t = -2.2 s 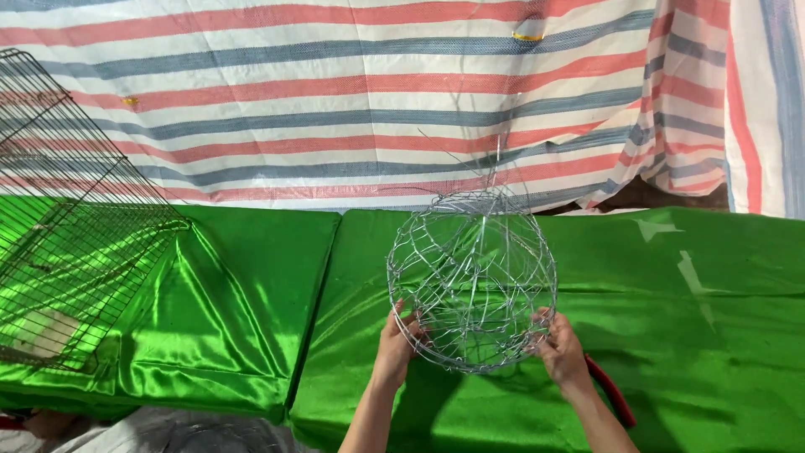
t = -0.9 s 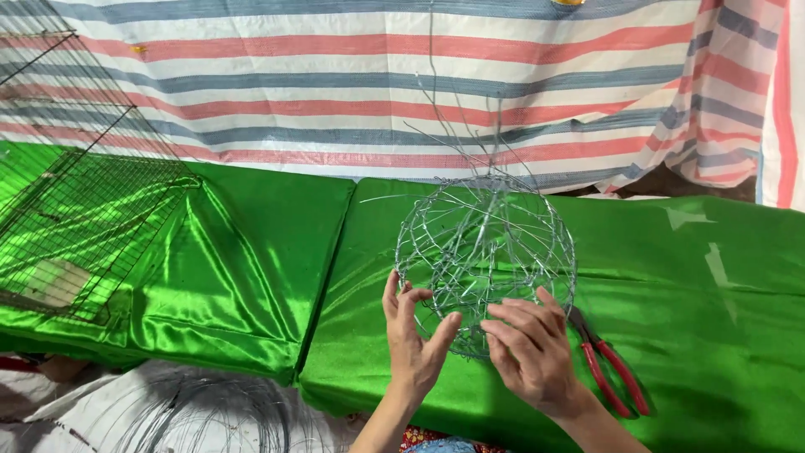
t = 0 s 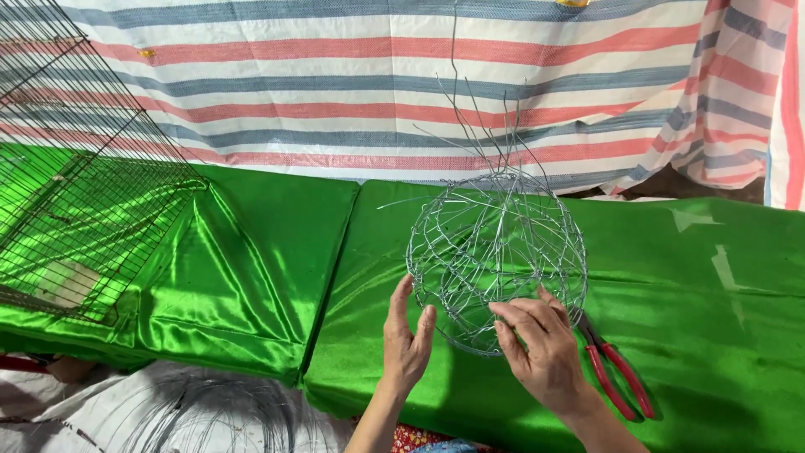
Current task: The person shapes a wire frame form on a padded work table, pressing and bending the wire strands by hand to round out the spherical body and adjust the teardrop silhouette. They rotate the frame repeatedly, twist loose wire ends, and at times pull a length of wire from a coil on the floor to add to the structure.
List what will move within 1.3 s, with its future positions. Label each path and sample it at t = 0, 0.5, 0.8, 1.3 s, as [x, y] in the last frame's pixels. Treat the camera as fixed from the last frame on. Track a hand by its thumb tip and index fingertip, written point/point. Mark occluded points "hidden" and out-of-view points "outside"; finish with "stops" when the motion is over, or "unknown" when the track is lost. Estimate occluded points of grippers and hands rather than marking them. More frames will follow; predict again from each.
teardrop-shaped wire frame: [497, 264] [507, 259] [517, 244] [529, 240]
left hand: [430, 309]/[408, 277] [460, 289]/[451, 284] [473, 258]/[462, 257] [449, 241]/[471, 238]
right hand: [495, 327]/[496, 306] [533, 295]/[535, 277] [573, 283]/[592, 256] [573, 301]/[588, 277]

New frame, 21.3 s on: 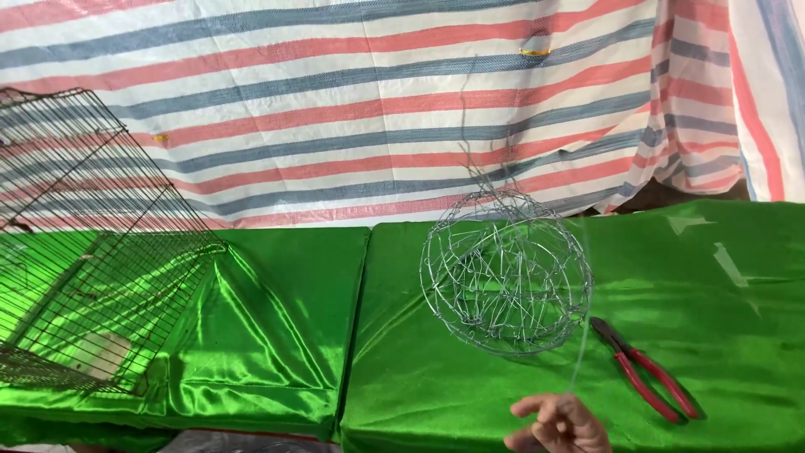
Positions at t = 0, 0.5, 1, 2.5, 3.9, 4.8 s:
teardrop-shaped wire frame: [506, 273] [506, 273] [506, 273] [506, 273] [494, 266] [479, 260]
single length of thin wire: [585, 330] [581, 282] hidden [378, 390] [362, 367] [364, 372]
right hand: [534, 435]/[534, 425] [536, 393]/[538, 389] [540, 365]/[535, 367] [501, 403]/[494, 378] [553, 332]/[551, 318] [528, 319]/[527, 295]

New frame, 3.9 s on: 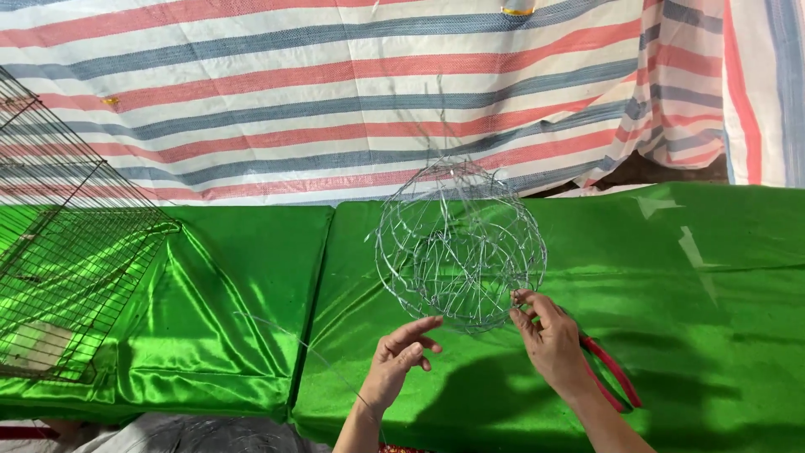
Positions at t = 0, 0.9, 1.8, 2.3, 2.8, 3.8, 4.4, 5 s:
teardrop-shaped wire frame: [460, 248] [444, 243] [452, 238] [458, 233] [455, 229] [472, 239] [481, 229] [430, 222]
single length of thin wire: [317, 355] [322, 357] [320, 343] [328, 341] [333, 340] [350, 385] [350, 398] [332, 349]
left hand: [423, 347]/[434, 319] [423, 340]/[425, 312] [408, 328]/[410, 306] [417, 328]/[418, 304] [424, 329]/[424, 300] [449, 346]/[454, 311] [449, 343]/[449, 304] [418, 324]/[412, 294]
right hand: [516, 316]/[515, 302] [490, 304]/[491, 280] [510, 281]/[511, 272] [522, 273]/[519, 265] [509, 274]/[506, 268] [523, 270]/[519, 265] [533, 277]/[532, 268] [473, 256]/[471, 252]

